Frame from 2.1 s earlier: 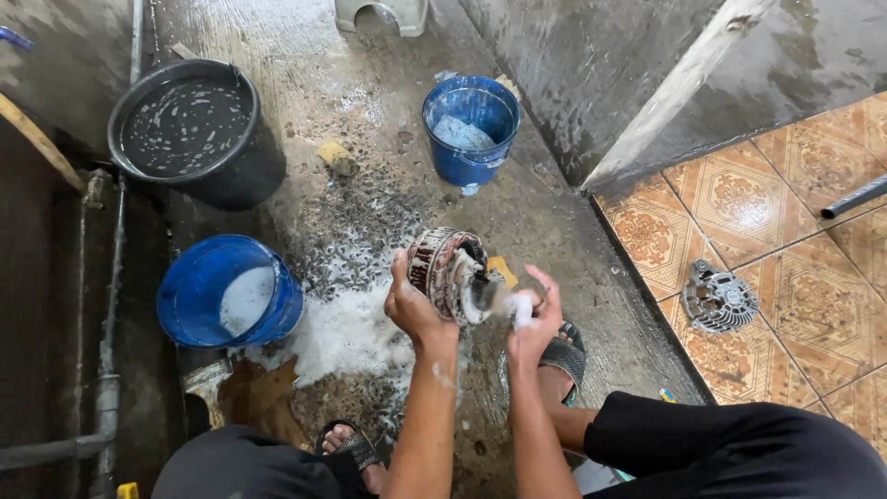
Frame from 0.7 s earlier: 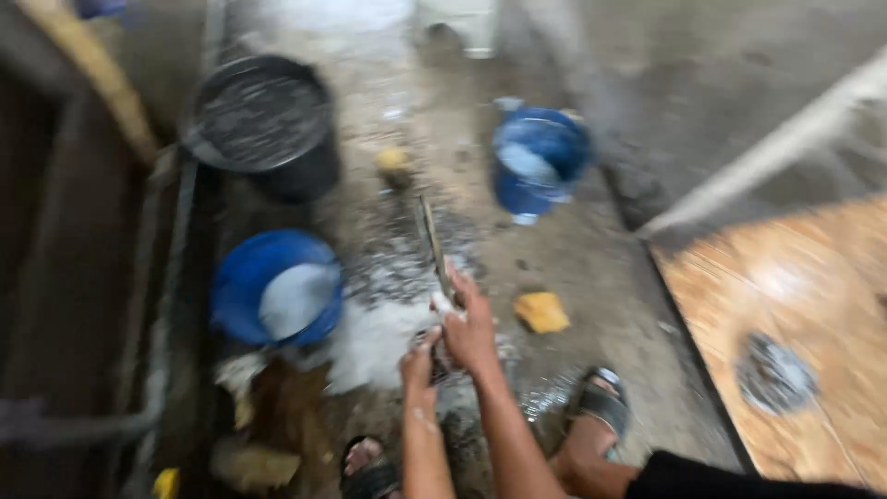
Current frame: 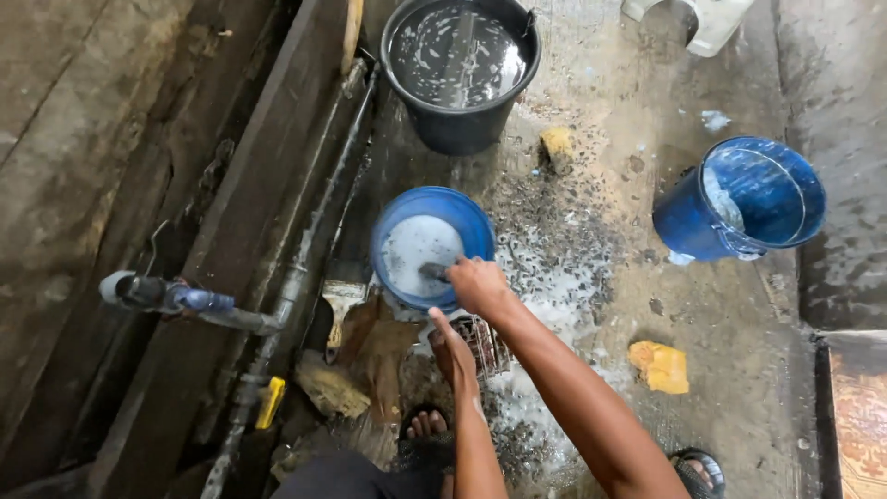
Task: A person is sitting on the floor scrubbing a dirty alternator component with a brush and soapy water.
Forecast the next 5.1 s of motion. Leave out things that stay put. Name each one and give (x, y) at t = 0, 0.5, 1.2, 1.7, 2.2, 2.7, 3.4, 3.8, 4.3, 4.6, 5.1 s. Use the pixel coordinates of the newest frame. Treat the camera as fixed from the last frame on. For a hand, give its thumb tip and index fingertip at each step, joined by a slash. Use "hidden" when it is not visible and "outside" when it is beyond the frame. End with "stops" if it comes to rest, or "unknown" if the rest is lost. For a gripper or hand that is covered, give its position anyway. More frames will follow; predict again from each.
alternator stator with copper windings: (478, 347) (491, 346) (497, 339) (549, 336) (581, 345) (589, 350) (587, 353) (584, 350) (584, 348) (586, 358) (570, 354)
wooden-handled cleaning brush: (443, 273) (460, 268) (513, 285) (603, 385) (643, 380) (638, 404) (635, 421) (644, 379) (651, 378) (632, 409) (644, 394)
blue bucket of soapy water: (432, 249) (458, 261) (431, 254) stops
left hand: (432, 299)/(443, 322) (457, 310)/(462, 324) (479, 307)/(468, 322) (582, 335)/(545, 317) (615, 356)/(579, 331) (629, 365)/(593, 333) (614, 360)/(579, 331) (624, 366)/(588, 336) (623, 360)/(586, 332) (600, 343)/(562, 321) (579, 327)/(541, 313)
right hand: (466, 280)/(460, 284) (485, 288)/(486, 290) (543, 322)/(533, 291) (605, 418)/(613, 400) (636, 403)/(644, 387) (634, 418)/(637, 404) (622, 446)/(641, 428) (643, 409)/(657, 389) (653, 401)/(673, 387) (629, 432)/(643, 422) (648, 415)/(663, 400)

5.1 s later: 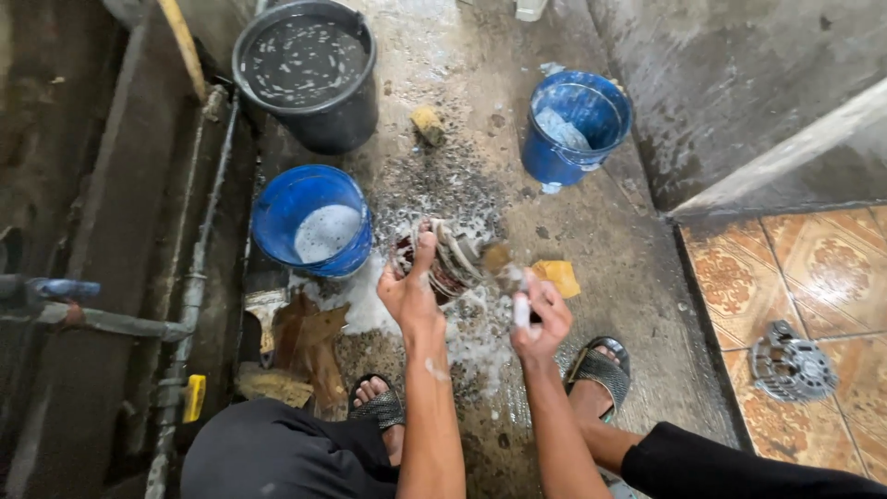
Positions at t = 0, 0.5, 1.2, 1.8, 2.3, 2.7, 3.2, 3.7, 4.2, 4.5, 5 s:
alternator stator with copper windings: (437, 261) (453, 268) (461, 279) (464, 282) (473, 277) (513, 291) (548, 260) (490, 256) (457, 268) (476, 273) (484, 266)
wooden-handled cleaning brush: (510, 277) (567, 283) (521, 281) (546, 293) (566, 284) (560, 268) (611, 263) (543, 263) (538, 289) (538, 281) (541, 255)
left hand: (430, 231)/(408, 237) (411, 244)/(423, 248) (445, 250)/(447, 259) (430, 254)/(436, 266) (436, 249)/(449, 254) (477, 255)/(502, 254) (561, 277)/(521, 241) (503, 257)/(478, 237) (478, 237)/(419, 259) (496, 252)/(434, 268) (508, 262)/(470, 249)
right hand: (518, 292)/(524, 276) (577, 303)/(576, 302) (533, 273)/(537, 286) (555, 302)/(558, 306) (583, 309)/(580, 325) (563, 268)/(522, 271) (595, 294)/(567, 277) (541, 273)/(516, 298) (542, 306)/(542, 303) (543, 279)/(552, 263) (554, 251)/(568, 237)

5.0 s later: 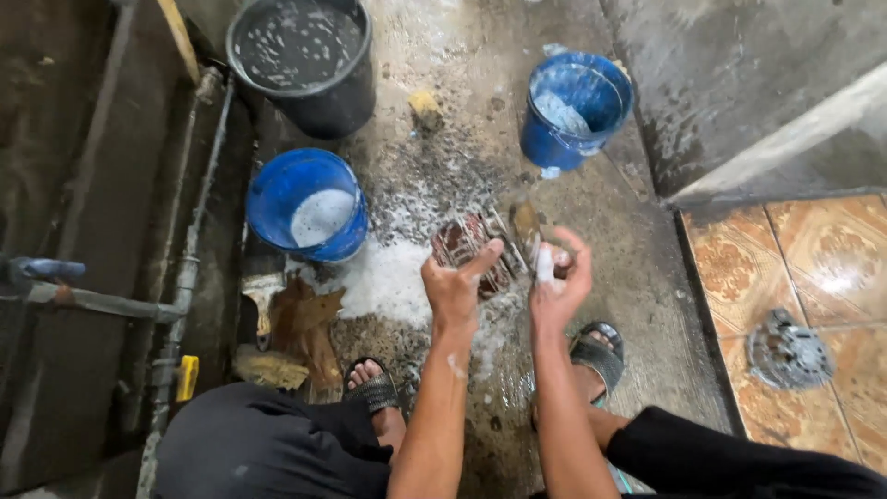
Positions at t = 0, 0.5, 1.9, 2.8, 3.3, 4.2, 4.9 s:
alternator stator with copper windings: (477, 255) (470, 259) (462, 256) (465, 256) (465, 250) (476, 253) (460, 246)
wooden-handled cleaning brush: (535, 244) (531, 248) (541, 294) (535, 287) (541, 300) (526, 298) (516, 294)
left hand: (499, 251)/(463, 238) (491, 242)/(431, 252) (495, 261)/(470, 246) (482, 259)/(463, 238) (451, 239)/(435, 249) (467, 264)/(474, 268) (468, 268)/(477, 283)
right hand: (548, 239)/(562, 225) (539, 251)/(553, 244) (544, 303)/(544, 304) (543, 293)/(550, 291) (548, 317)/(541, 312) (542, 303)/(539, 303) (540, 295)/(534, 296)

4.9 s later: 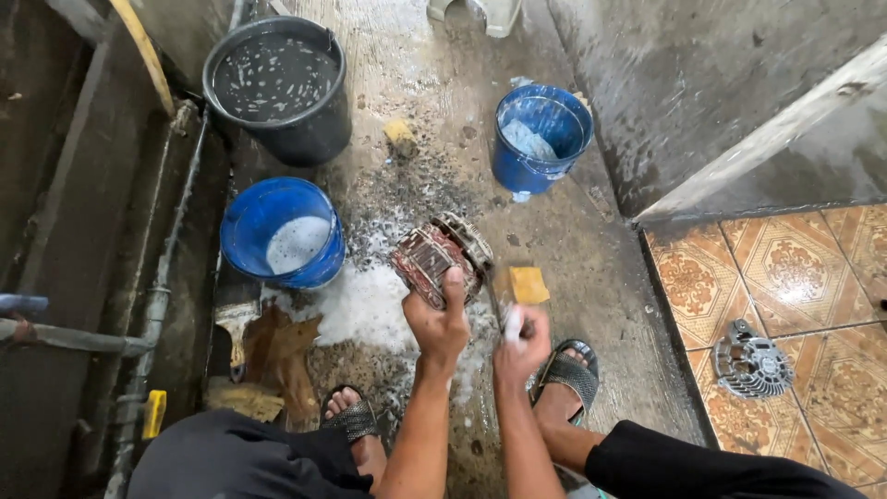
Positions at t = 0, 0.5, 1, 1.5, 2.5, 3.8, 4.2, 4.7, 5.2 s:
alternator stator with copper windings: (442, 261) (440, 268) (438, 267) (509, 279) (355, 309) (390, 308) stops
wooden-handled cleaning brush: (496, 308) (508, 298) (507, 301) (578, 267) (320, 238) (353, 259) (360, 263) (367, 258) (355, 256)
blue bucket of soapy water: (283, 233) (283, 233) (283, 233) (283, 233) (283, 233) (337, 243) (344, 246) (346, 239) (334, 228)
left hand: (450, 281)/(459, 296) (455, 266)/(466, 288) (426, 275)/(437, 281) (531, 298)/(524, 275) (288, 280)/(316, 310) (353, 292)/(371, 306) (361, 300)/(376, 309) (360, 291)/(381, 310) (354, 275)/(356, 286)
right hand: (519, 308)/(514, 309) (516, 302)/(512, 305) (519, 303)/(496, 312) (598, 292)/(546, 255) (344, 248)/(338, 249) (369, 270)/(377, 268) (372, 275)/(384, 267) (376, 277)/(386, 273) (362, 266)/(371, 267)

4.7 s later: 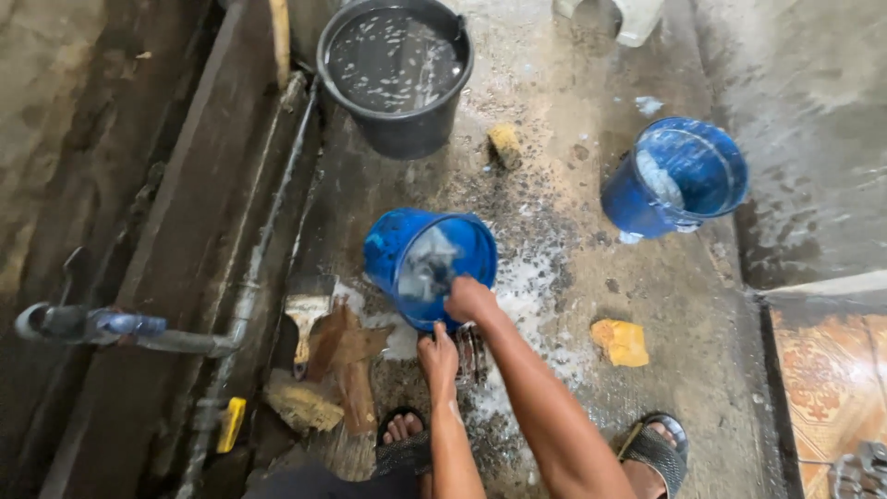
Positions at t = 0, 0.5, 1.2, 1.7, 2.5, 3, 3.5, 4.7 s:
alternator stator with copper windings: (470, 353) (470, 353) (492, 334) (553, 366) (542, 352) (555, 359) (557, 367) (536, 353)
wooden-handled cleaning brush: (443, 280) (433, 278) (565, 359) (594, 379) (607, 384) (613, 406) (624, 386) (561, 397)
blue bucket of soapy water: (432, 266) (426, 256) (369, 265) stops
left hand: (434, 322)/(452, 347) (436, 311)/(431, 316) (459, 310)/(450, 337) (529, 338)/(533, 344) (539, 355)/(527, 348) (585, 385)/(574, 374) (613, 405)/(594, 421) (570, 366)/(556, 372)
right hand: (449, 304)/(459, 299) (440, 293)/(446, 292) (581, 387)/(572, 361) (604, 371)/(608, 376) (619, 369)/(622, 388) (626, 397)/(607, 412) (645, 391)/(626, 410) (577, 421)/(569, 422)

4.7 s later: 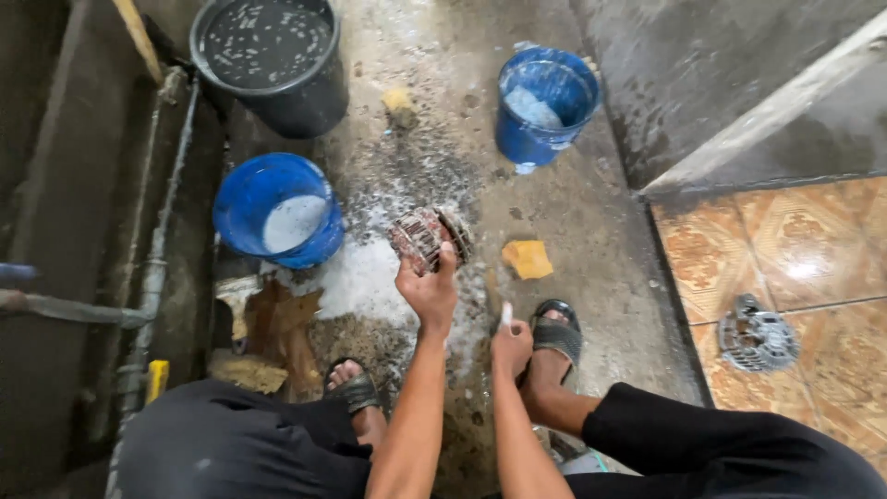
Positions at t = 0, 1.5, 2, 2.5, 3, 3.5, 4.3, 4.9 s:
alternator stator with copper windings: (431, 240) (423, 236) (470, 249) (459, 258) (418, 238) (421, 236) (427, 245) (478, 283)
yellow-orange sponge: (527, 258) (452, 196) (537, 226) (538, 219) (479, 226) (472, 234) (488, 264) (442, 231)
left hand: (453, 237)/(446, 248) (405, 220)/(424, 257) (418, 231)/(441, 218) (483, 214)/(451, 237) (450, 224)/(445, 240) (443, 226)/(435, 228) (387, 223)/(401, 231) (436, 235)/(434, 248)
right hand: (512, 324)/(505, 327) (463, 219)/(451, 190) (556, 212)/(529, 201) (537, 210)/(541, 204) (470, 241)/(475, 210) (463, 236)/(461, 216) (482, 277)/(480, 254) (457, 247)/(428, 231)

